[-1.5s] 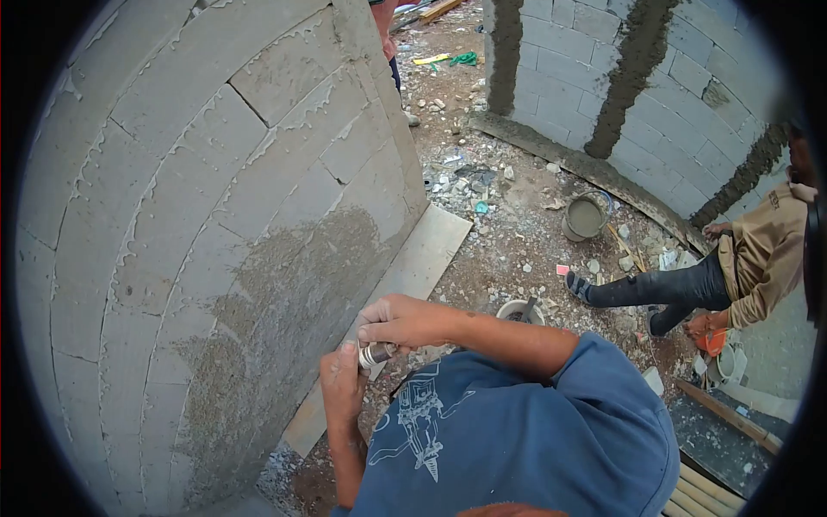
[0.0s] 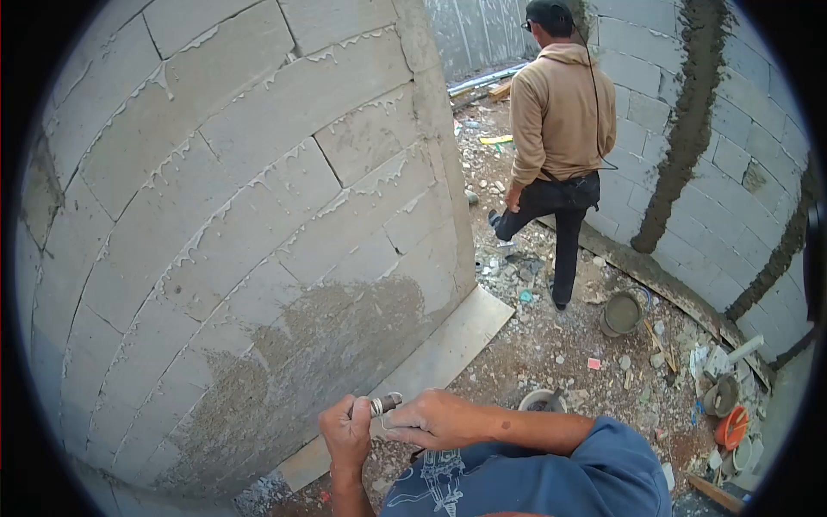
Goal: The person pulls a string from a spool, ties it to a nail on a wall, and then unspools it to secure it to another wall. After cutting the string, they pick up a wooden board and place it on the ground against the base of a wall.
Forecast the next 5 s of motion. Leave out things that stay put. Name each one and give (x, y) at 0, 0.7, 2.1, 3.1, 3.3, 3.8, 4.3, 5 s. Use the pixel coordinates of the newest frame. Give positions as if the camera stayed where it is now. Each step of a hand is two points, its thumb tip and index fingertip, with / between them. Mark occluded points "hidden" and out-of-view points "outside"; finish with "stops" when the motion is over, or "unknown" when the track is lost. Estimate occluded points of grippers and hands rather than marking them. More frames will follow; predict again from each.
spool of white string: (376, 406) (395, 412) (347, 487) (385, 465) (377, 464) (398, 470) (393, 427) (398, 433)
left hand: (359, 399)/(359, 422) (371, 402)/(376, 421) (340, 487)/(350, 497) (363, 466)/(375, 481) (361, 463)/(374, 478) (381, 452)/(380, 474) (390, 414)/(383, 433) (400, 408)/(387, 420)
right hand: (396, 432)/(399, 428) (395, 393)/(398, 389) (383, 502)/(381, 499) (374, 458)/(375, 456) (396, 473)/(402, 467) (403, 448)/(411, 445) (427, 437)/(437, 437) (421, 427)/(426, 429)

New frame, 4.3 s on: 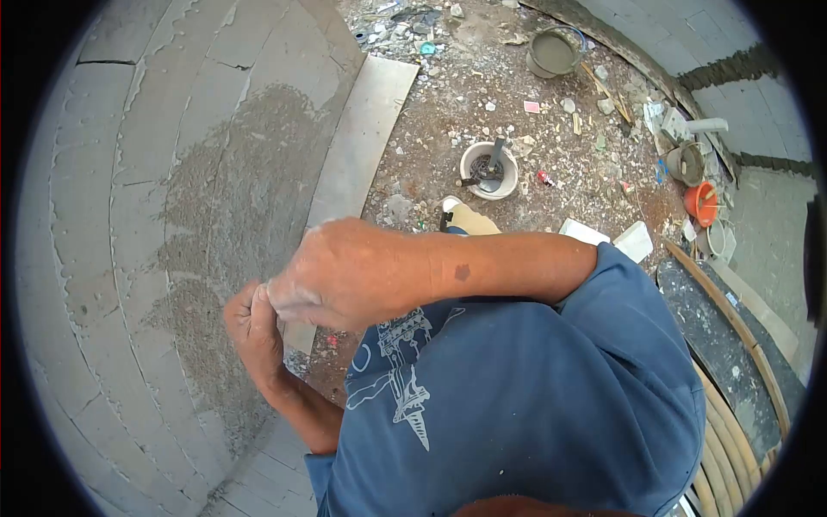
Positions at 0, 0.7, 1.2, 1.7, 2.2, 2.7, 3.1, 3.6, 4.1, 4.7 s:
spool of white string: (274, 300) (284, 303) (291, 267) (402, 195) hidden hidden hidden hidden hidden hidden
left hand: (256, 288)/(271, 312) (261, 274)/(265, 292) (263, 247)/(273, 262) (397, 203)/(400, 192) (398, 209)/(389, 212) (382, 156)/(372, 160) (350, 109)/(351, 123) (375, 56)/(367, 74) outside/(389, 14) outside
right hand: (298, 310)/(317, 298) (300, 285)/(313, 280) (310, 307)/(320, 295) (410, 202)/(405, 190) (510, 183)/(505, 194) (528, 179)/(525, 185) (495, 164)/(491, 174) (505, 56)/(507, 65) outside outside

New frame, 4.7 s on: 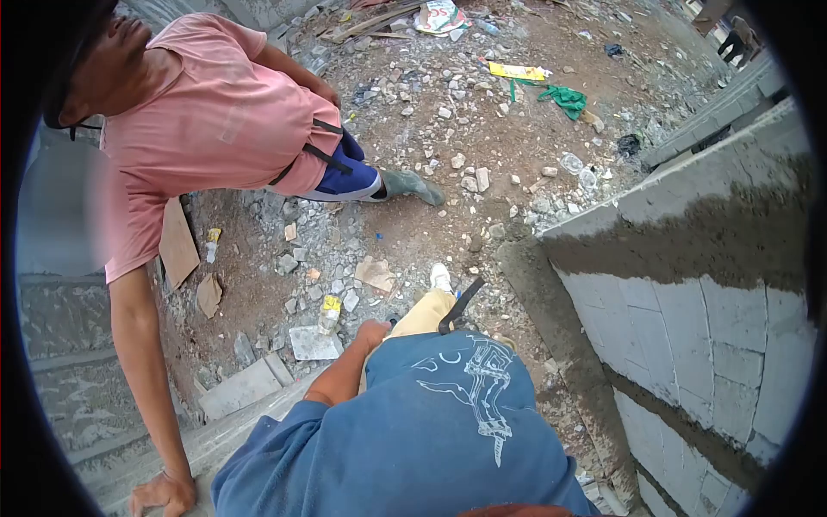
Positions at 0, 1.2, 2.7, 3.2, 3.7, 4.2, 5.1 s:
long thin wooden board: hidden (288, 38) (270, 81) (251, 62) (253, 34) (321, 43) (405, 59)
left hand: (392, 327)/(391, 331) (412, 102)/(411, 113) (287, 75)/(294, 75) (291, 51)/(300, 51) outside (397, 17)/(405, 19) (382, 71)/(388, 69)
right hand: (517, 367)/(516, 370) (468, 16)/(469, 21) (290, 84)/(298, 82) (271, 68)/(276, 67) (276, 39)/(280, 36) (302, 50)/(305, 50) (355, 40)/(343, 54)

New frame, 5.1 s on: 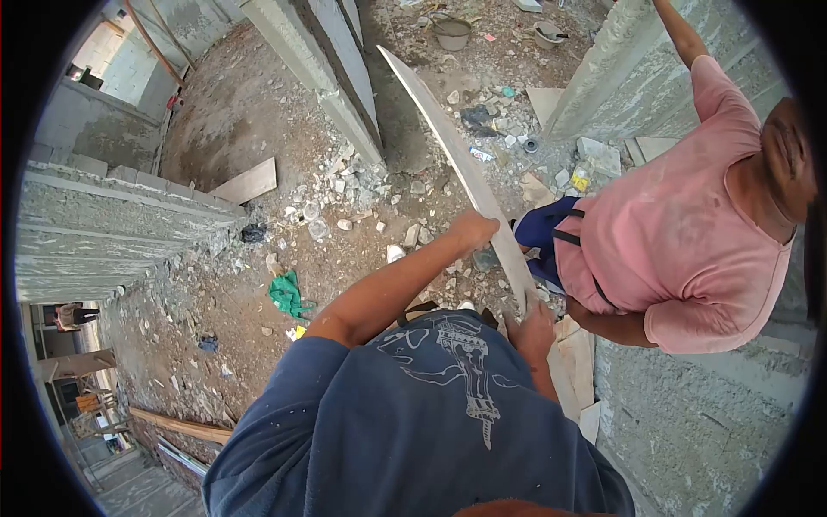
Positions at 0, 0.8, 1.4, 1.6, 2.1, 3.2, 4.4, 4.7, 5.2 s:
long thin wooden board: (476, 189) (489, 97) (561, 15) (578, 9) (618, 1) (702, 44) (713, 112) (704, 116) (697, 119)
left hand: (498, 223)/(488, 240) (357, 183)/(360, 199) (428, 40)/(423, 49) (445, 30)/(438, 36) outside (637, 1)/(634, 2) (672, 30)/(669, 29) (682, 50)/(678, 47) (683, 52)/(681, 50)
right hand: (512, 311)/(532, 291) (504, 156)/(513, 162) (550, 66)/(555, 76) (557, 53)/(559, 62) (593, 31)/(593, 39) (691, 62)/(691, 66) (701, 125)/(702, 129) (682, 108)/(680, 111) (675, 115)/(673, 115)

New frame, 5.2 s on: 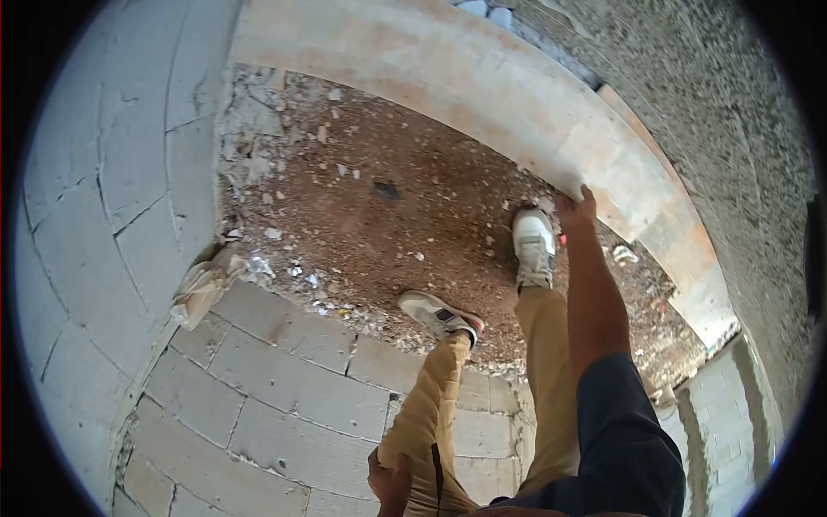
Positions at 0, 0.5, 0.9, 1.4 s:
long thin wooden board: (481, 85) (475, 77) (486, 72) (495, 76)
left hand: (402, 456)/(381, 447) (384, 372)/(369, 363) (443, 93)/(450, 99) (450, 85)/(448, 97)
right hand: (583, 184)/(572, 182) (595, 186)/(586, 173) (594, 187)/(579, 174) (588, 175)/(565, 174)

